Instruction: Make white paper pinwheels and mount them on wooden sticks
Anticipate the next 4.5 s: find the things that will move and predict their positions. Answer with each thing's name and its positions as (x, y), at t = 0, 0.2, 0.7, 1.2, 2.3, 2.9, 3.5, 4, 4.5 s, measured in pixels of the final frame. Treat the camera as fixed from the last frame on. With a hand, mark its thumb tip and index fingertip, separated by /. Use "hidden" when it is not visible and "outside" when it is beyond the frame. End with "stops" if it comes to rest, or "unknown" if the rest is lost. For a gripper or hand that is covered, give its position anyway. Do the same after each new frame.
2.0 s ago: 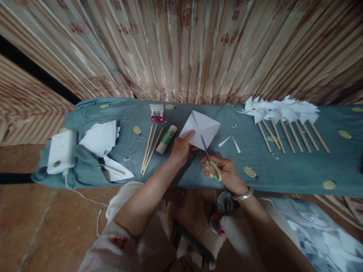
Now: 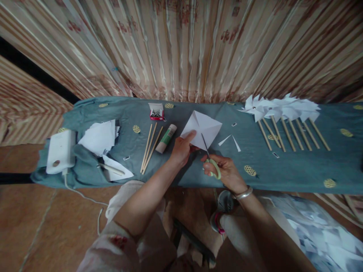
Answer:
white paper square with diagonal slits: (201, 130) (201, 130) (201, 130) (196, 126) (214, 150) (213, 143) (197, 127) (202, 130) (203, 132)
scissors with light green handles: (209, 156) (209, 156) (208, 156) (212, 162) (235, 147) (232, 147) (213, 167) (211, 165) (212, 164)
left hand: (197, 131)/(198, 134) (196, 131)/(198, 134) (197, 131)/(198, 134) (193, 127)/(193, 127) (214, 145)/(210, 148) (216, 147)/(211, 149) (199, 132)/(195, 134) (202, 134)/(198, 141) (204, 136)/(197, 143)
right hand: (203, 163)/(202, 165) (202, 163)/(202, 164) (202, 164)/(202, 165) (209, 171)/(206, 171) (222, 155)/(224, 149) (217, 151)/(222, 150) (208, 176)/(206, 174) (207, 173)/(204, 173) (207, 172)/(205, 173)

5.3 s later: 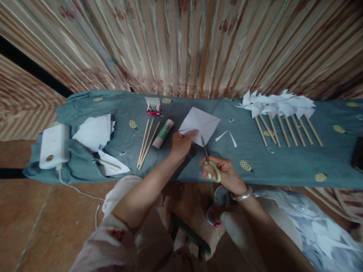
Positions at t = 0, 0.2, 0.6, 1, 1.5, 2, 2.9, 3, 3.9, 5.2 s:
white paper square with diagonal slits: (200, 126) (199, 126) (201, 127) (201, 127) (202, 129) (202, 129) (202, 130) (202, 130) (203, 130) (205, 139)
scissors with light green handles: (207, 158) (207, 157) (208, 157) (208, 157) (208, 157) (208, 157) (209, 157) (209, 157) (209, 156) (234, 153)
left hand: (200, 130)/(196, 135) (200, 130)/(196, 134) (199, 132)/(196, 139) (199, 132)/(197, 136) (201, 134)/(199, 137) (201, 133)/(198, 136) (203, 134)/(199, 138) (202, 134)/(199, 138) (202, 135)/(200, 137) (203, 143)/(201, 142)
right hand: (201, 167)/(202, 168) (202, 165)/(202, 168) (202, 165)/(202, 167) (201, 166)/(202, 167) (202, 165)/(203, 167) (201, 166)/(203, 166) (201, 165)/(203, 166) (202, 164)/(204, 167) (200, 166)/(203, 166) (231, 159)/(237, 152)

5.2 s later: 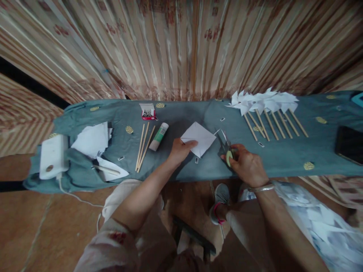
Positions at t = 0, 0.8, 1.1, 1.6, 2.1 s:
white paper square with diagonal slits: (199, 139) (199, 146) stops
left hand: (197, 143)/(196, 142) (194, 151)/(199, 148) (197, 156)/(201, 150) (173, 141)/(174, 130) (163, 142)/(165, 134)
right hand: (224, 155)/(230, 148) (230, 152)/(236, 147) (227, 151)/(231, 148) (222, 142)/(223, 142) (213, 142)/(214, 141)

